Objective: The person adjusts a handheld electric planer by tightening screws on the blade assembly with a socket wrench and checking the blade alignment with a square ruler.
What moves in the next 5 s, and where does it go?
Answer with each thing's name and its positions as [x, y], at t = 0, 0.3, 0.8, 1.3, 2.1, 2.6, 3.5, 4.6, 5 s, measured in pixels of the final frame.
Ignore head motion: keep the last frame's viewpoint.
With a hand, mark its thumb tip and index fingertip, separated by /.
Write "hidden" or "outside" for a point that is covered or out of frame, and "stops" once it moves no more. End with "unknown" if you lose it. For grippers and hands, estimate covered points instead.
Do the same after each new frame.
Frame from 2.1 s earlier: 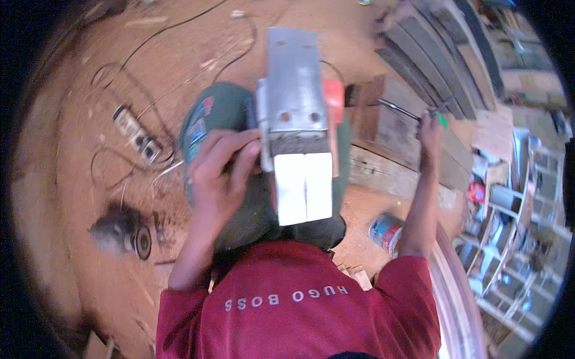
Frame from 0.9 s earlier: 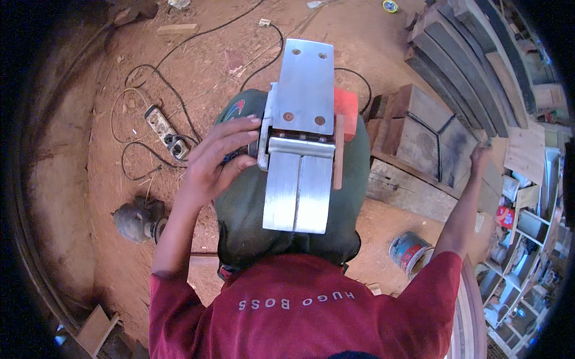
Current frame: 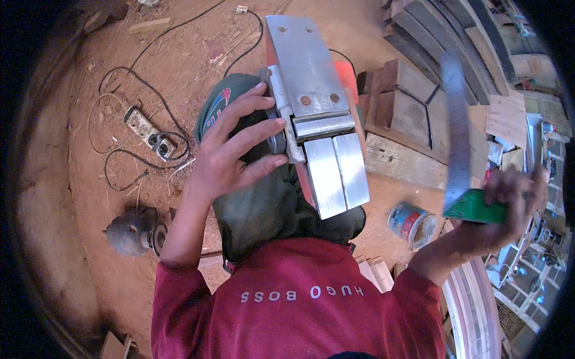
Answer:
orange electric planer with metal sole: [320, 121] [320, 119] [320, 117] [318, 118] [316, 118] [316, 121] [316, 123] [310, 127] [311, 126]
steel square ruler with green handle: [459, 162] [424, 165] [381, 143] [369, 135] [366, 134] [366, 136] [372, 136] [384, 127] [380, 129]
right hand: [527, 201]/[538, 159] [513, 210]/[488, 172] [500, 246]/[467, 194] [486, 226]/[447, 168] [478, 224]/[436, 172] [474, 224]/[430, 175] [476, 221]/[434, 171] [483, 221]/[445, 178] [480, 224]/[443, 182]

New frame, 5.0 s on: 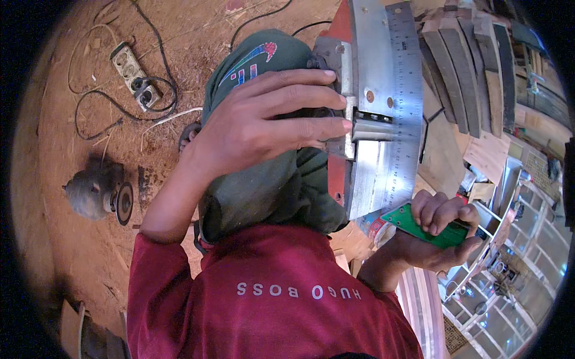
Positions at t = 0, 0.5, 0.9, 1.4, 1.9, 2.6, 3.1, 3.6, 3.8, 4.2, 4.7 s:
orange electric planer with metal sole: [362, 119] [352, 116] [351, 116] [350, 116] [349, 117] [349, 117] [352, 119] [348, 114] [342, 111] [330, 105] [329, 106]
steel square ruler with green handle: [407, 139] [397, 143] [391, 141] [383, 138] [382, 137] [383, 138] [383, 138] [419, 160] [433, 175] [429, 160] [422, 160]
left hand: [309, 146]/[343, 127] [310, 149]/[338, 116] [311, 151]/[339, 118] [312, 150]/[339, 117] [310, 146]/[337, 123] [311, 146]/[338, 123] [308, 151]/[334, 117] [296, 149]/[316, 110] [292, 145]/[307, 105] [287, 147]/[290, 101] [290, 153]/[291, 96]
right hand: [482, 251]/[468, 211] [486, 282]/[468, 241] [481, 288]/[462, 242] [469, 290]/[448, 245] [466, 286]/[441, 244] [464, 285]/[440, 245] [461, 292]/[440, 249] [414, 287]/[409, 243] [420, 291]/[411, 238] [412, 293]/[413, 249] [395, 297]/[421, 259]

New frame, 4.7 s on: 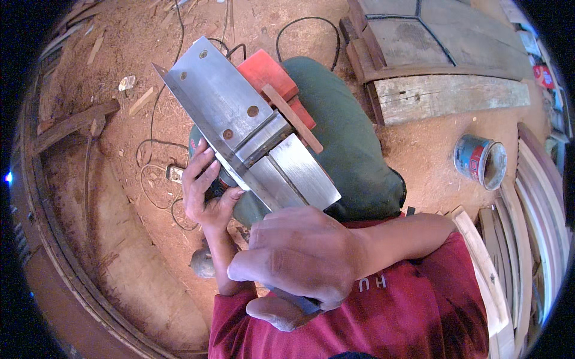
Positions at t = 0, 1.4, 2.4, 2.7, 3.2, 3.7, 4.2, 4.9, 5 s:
steel square ruler with green handle: [229, 166] [235, 162] [234, 165] [233, 165] [226, 163] [248, 144] [238, 145] [245, 142] [247, 142]
left hand: [251, 190]/[217, 161] [245, 187]/[217, 168] [247, 189]/[219, 171] [248, 190]/[221, 170] [251, 183]/[222, 164] [257, 185]/[228, 160] [256, 183]/[229, 159] [255, 184]/[230, 161] [255, 184]/[233, 163]
right hand: [243, 306]/[241, 275] [239, 307]/[245, 274] [236, 316]/[232, 278] [237, 313]/[235, 275] [250, 314]/[250, 274] [330, 305]/[307, 241] [344, 307]/[317, 237] [348, 295]/[319, 236] [352, 294]/[322, 234]

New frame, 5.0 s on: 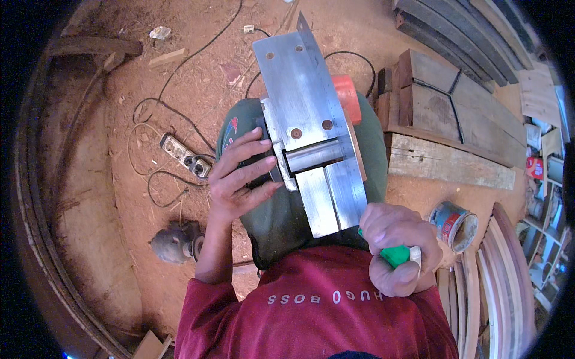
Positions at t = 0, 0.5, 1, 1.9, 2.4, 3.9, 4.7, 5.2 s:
orange electric planer with metal sole: [313, 145] [317, 148] [335, 150] [305, 94] [330, 153] [313, 150] [327, 147] [323, 144]
black Y-shaped socket wrench: [450, 94] [450, 94] [450, 94] [450, 94] [450, 94] [448, 92] [469, 76] [448, 106]
steel square ruler with green handle: [349, 150] [342, 148] [349, 149] [345, 117] [470, 114] [463, 107] stops
left hand: [281, 185]/[273, 158] [281, 182]/[278, 158] [300, 195]/[307, 177] [307, 204]/[301, 200] [296, 202]/[299, 184] [270, 181]/[272, 179] [287, 186]/[279, 163] [288, 182]/[279, 160]
right hand: [404, 286]/[379, 241] [424, 276]/[394, 238] [487, 254]/[456, 227] [493, 256]/[466, 216] [534, 196]/[524, 169] [448, 82]/[453, 94] [469, 62]/[461, 54] [444, 88]/[444, 70]

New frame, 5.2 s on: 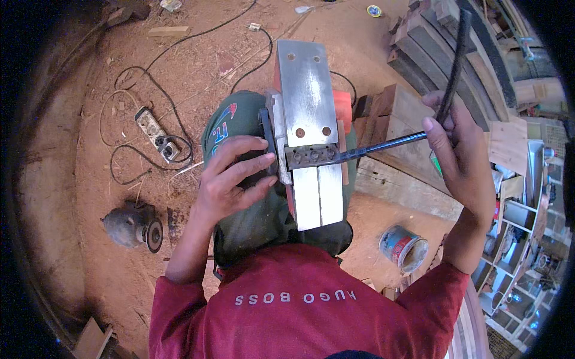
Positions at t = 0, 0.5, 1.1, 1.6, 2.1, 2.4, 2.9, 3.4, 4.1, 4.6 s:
orange electric planer with metal sole: [312, 146] [313, 157] [313, 157] [313, 157] [313, 157] [313, 157] [313, 157] [313, 157] [313, 157] [297, 152]
black Y-shaped socket wrench: [433, 132] [412, 119] [398, 108] [410, 137] [412, 149] [405, 144] [415, 142] [407, 134] [384, 149] [394, 108]
left hand: [270, 176]/[270, 152] outside outside outside outside/[413, 1] outside outside/[386, 4] outside/[371, 5] [329, 72]/[398, 117] [266, 191]/[269, 169]
right hand: [428, 121]/[431, 107] [404, 111]/[410, 81] [460, 188]/[458, 154] [449, 216]/[452, 181] [426, 243]/[447, 190] [423, 247]/[445, 184] [445, 221]/[450, 182] [442, 203]/[445, 167] [437, 154]/[424, 131] [429, 122]/[424, 107]

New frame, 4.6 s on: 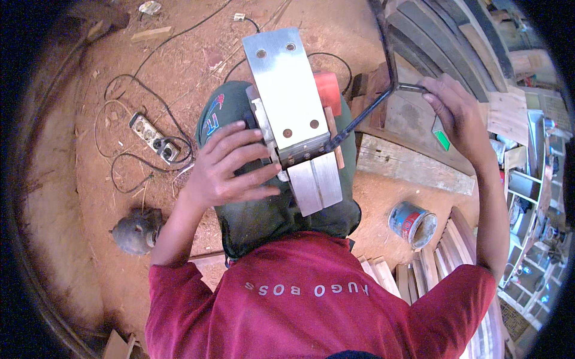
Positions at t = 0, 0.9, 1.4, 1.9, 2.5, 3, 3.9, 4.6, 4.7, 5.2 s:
orange electric planer with metal sole: [301, 139] [301, 130] [300, 131] [297, 133] [299, 134] [296, 141] [279, 142] stops
black Y-shaped socket wrench: [394, 86] [314, 82] [323, 107] [315, 104] [302, 89] [298, 95] [307, 100] [294, 107] [222, 157] [314, 96]
left hand: [273, 181]/[274, 160] [265, 167]/[263, 137] [265, 161]/[259, 132] [307, 67]/[307, 48] [305, 74]/[305, 53] [311, 82]/[312, 67] outside [106, 181]/[197, 110] [174, 282]/[243, 193] outside
right hand: [432, 98]/[426, 84] [413, 103]/[386, 69] [413, 173]/[386, 124] [400, 161]/[374, 118] [397, 139]/[368, 97] [387, 162]/[351, 113] [391, 151]/[363, 108] [377, 86]/[335, 66] [347, 64]/[303, 47] [427, 127]/[391, 85]

